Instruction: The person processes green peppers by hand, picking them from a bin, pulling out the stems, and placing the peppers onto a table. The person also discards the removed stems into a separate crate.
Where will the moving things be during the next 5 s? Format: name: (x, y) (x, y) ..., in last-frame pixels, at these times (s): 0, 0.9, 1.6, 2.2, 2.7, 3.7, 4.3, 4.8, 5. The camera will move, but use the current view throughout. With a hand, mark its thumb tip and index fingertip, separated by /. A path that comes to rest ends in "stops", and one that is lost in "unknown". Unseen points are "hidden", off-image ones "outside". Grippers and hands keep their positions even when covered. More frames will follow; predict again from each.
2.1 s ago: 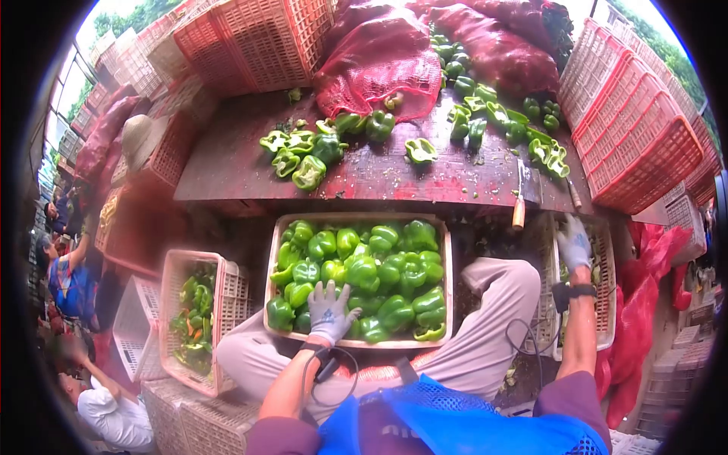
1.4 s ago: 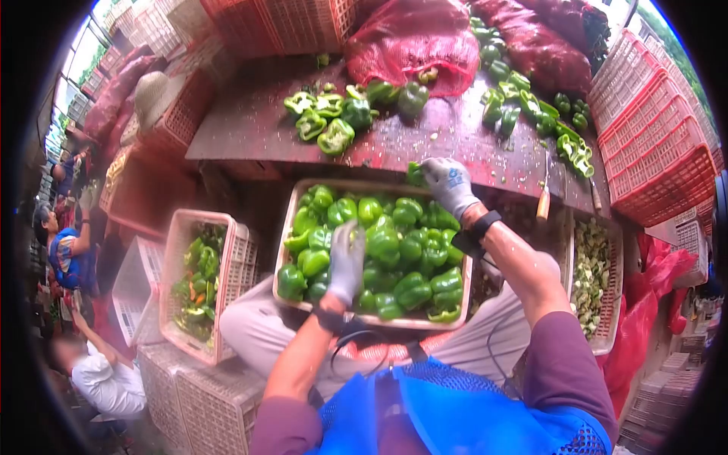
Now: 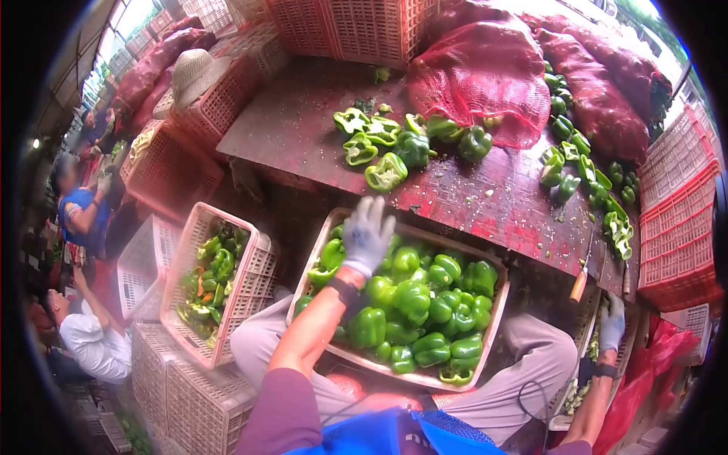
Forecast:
large green pepper half: (386, 173) (408, 181) (409, 278) (347, 257) (355, 232) hidden hidden hidden hidden
dark green pepper half: (566, 188) (566, 188) (566, 188) (566, 188) (566, 188) (461, 218) (407, 288) (417, 296) (415, 293)
left hand: (390, 223)/(382, 204) (353, 211)/(360, 208) (390, 259)/(402, 258) (358, 260)/(337, 243) (357, 250)/(348, 226) (384, 234)/(384, 220) (405, 282)/(408, 265) (425, 299)/(427, 287) (420, 296)/(425, 287)
right hand: (607, 312)/(612, 297) (408, 201)/(415, 186) (414, 308)/(420, 280) (553, 302)/(559, 287) (608, 348)/(617, 339) (483, 225)/(468, 198) (415, 335)/(414, 313) (419, 346)/(426, 328) (417, 346)/(428, 334)

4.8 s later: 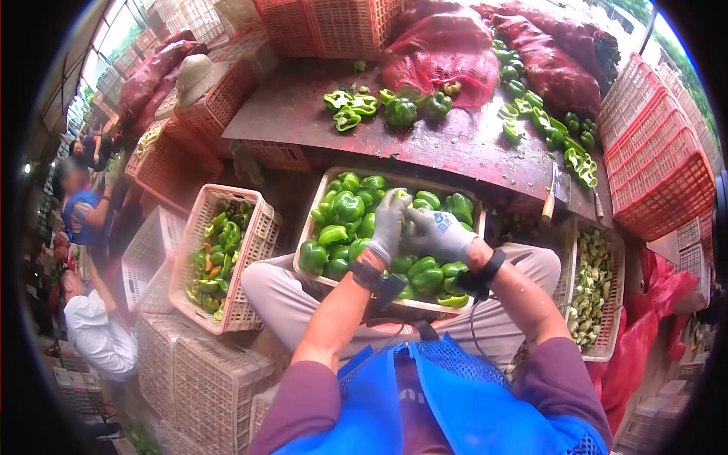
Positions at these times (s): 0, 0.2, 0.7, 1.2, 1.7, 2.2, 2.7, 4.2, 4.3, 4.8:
dark green pepper half: (403, 209) (401, 209) (409, 224) hidden hidden hidden hidden hidden hidden hidden
green pepper half: (513, 132) (513, 132) (513, 132) (513, 132) (509, 128) (444, 183) (413, 221) hidden hidden hidden
left hand: (407, 197)/(407, 192) (403, 200)/(407, 196) (420, 237)/(415, 210) (437, 273)/(446, 248) (438, 276)/(443, 252) (434, 198)/(426, 188) (408, 212)/(420, 211) (464, 234)/(468, 205) (443, 177)/(439, 149) (408, 110)/(398, 96)
right hand: (408, 235)/(411, 220) (406, 236)/(414, 228) (560, 196)/(557, 194) (590, 255)/(601, 243) (517, 133)/(509, 125) (460, 198)/(459, 189) (424, 233)/(422, 221) (599, 296)/(611, 287) (596, 266)/(602, 257) (502, 176)/(501, 163)

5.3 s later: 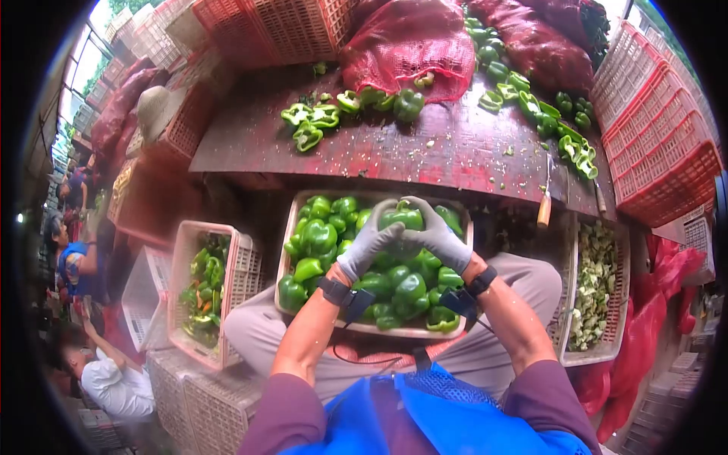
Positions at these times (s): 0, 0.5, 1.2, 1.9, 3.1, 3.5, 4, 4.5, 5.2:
large green bell pepper: (402, 221) (381, 254) (343, 265) (373, 297) hidden hidden hidden hidden hidden
torn green pepper half: hidden hidden (412, 258) hidden (425, 260) (425, 260) (425, 260) (423, 244) (408, 265)
left hand: (400, 223)/(396, 204) (384, 260)/(366, 238) (359, 276)/(334, 244) (362, 282)/(374, 268) (433, 329)/(443, 307) (443, 326)/(457, 305) (438, 324)/(444, 307) (419, 278)/(429, 248) (383, 255)/(416, 252)
right hand: (399, 233)/(403, 201) (382, 271)/(400, 239) (399, 282)/(403, 260) (384, 294)/(379, 285) (587, 270)/(587, 268) (586, 279)/(589, 275) (455, 285)/(460, 268) (458, 277)/(464, 262) (426, 292)/(413, 276)

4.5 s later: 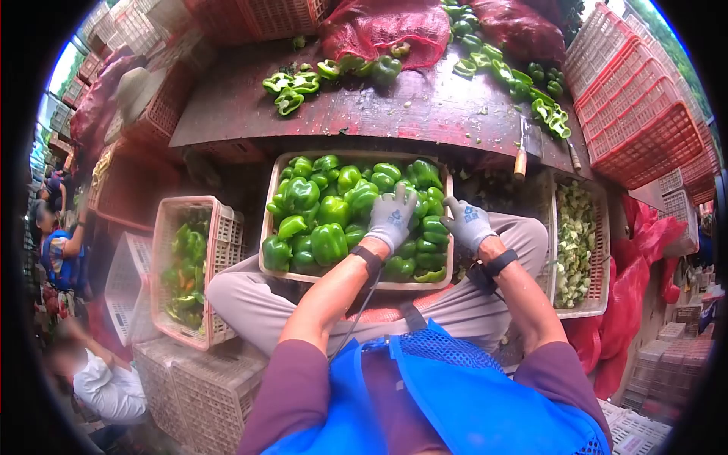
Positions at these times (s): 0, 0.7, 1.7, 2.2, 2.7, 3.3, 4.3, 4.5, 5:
dark green bell pepper: (386, 71) (386, 71) (386, 71) (386, 71) (388, 66) (346, 192) (329, 234) (330, 233) (359, 239)
torn green pepper half: (405, 196) (393, 206) hidden hidden hidden hidden hidden hidden hidden
left hand: (403, 228)/(411, 196) (369, 192)/(401, 191) (385, 258)/(390, 228) (391, 255)/(395, 227) (392, 257)/(396, 230) (346, 190)/(346, 181) (307, 232)/(316, 207) (318, 232)/(325, 206) (353, 239)/(346, 216)
right hand: (441, 223)/(447, 209) (413, 229)/(400, 209) (553, 196)/(554, 185) (527, 147)/(534, 130) (375, 69)/(391, 61) (351, 217)/(343, 178) (382, 212)/(376, 190) (358, 253)/(338, 239) (360, 241)/(355, 238)

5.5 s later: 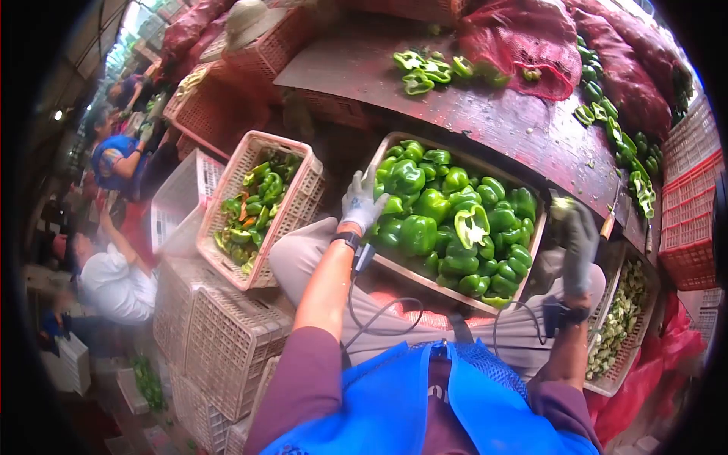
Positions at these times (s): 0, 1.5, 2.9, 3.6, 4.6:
light green pepper half: (489, 73) (489, 73) (489, 73) (504, 101) (462, 188)
left hand: (385, 196)/(370, 167) (452, 225)/(457, 207) (482, 196)/(484, 172) (488, 181)/(480, 152) (470, 195)/(469, 183)
right hand: (568, 211)/(562, 203) (455, 252)/(459, 247) (522, 104)/(519, 87) (510, 99)/(502, 93) (469, 200)/(480, 198)

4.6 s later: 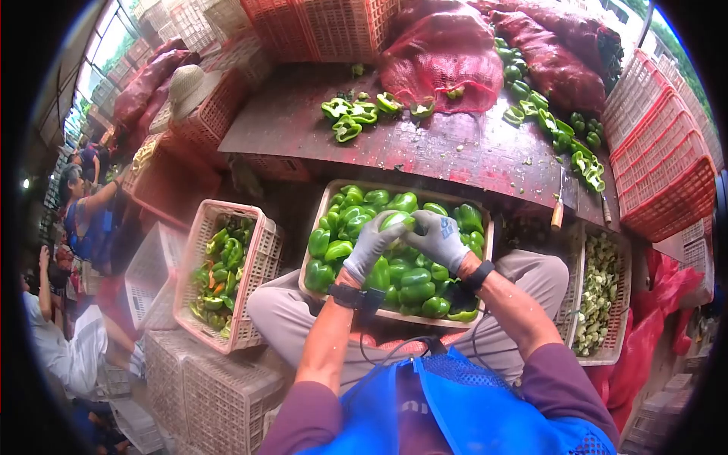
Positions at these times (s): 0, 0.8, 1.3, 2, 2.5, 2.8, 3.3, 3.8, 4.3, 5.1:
light green pepper half: (397, 223) (396, 238) (372, 224) hidden hidden hidden hidden hidden hidden hidden
green pepper half: (346, 129) (346, 129) (346, 129) (346, 129) (348, 128) (353, 142) (387, 241) (437, 240) hidden hidden
small green pepper piece: (422, 110) (422, 110) (422, 110) (422, 110) (422, 110) (422, 110) (422, 110) (422, 110) (422, 110) (417, 127)
left hand: (404, 228)/(403, 217) (393, 233)/(398, 237) (399, 234)/(379, 206) (393, 212)/(379, 194) (368, 213)/(366, 205) (339, 196)/(342, 190) (383, 232)/(380, 221) (445, 252)/(442, 224) stops
right hand: (405, 233)/(416, 228) (403, 249)/(412, 245) (524, 203)/(529, 199) (522, 177)/(523, 160) (338, 133)/(344, 133) (348, 158)/(349, 154) (387, 251)/(381, 248) (601, 244)/(600, 247) (590, 232)/(595, 221) (415, 134)/(416, 126)

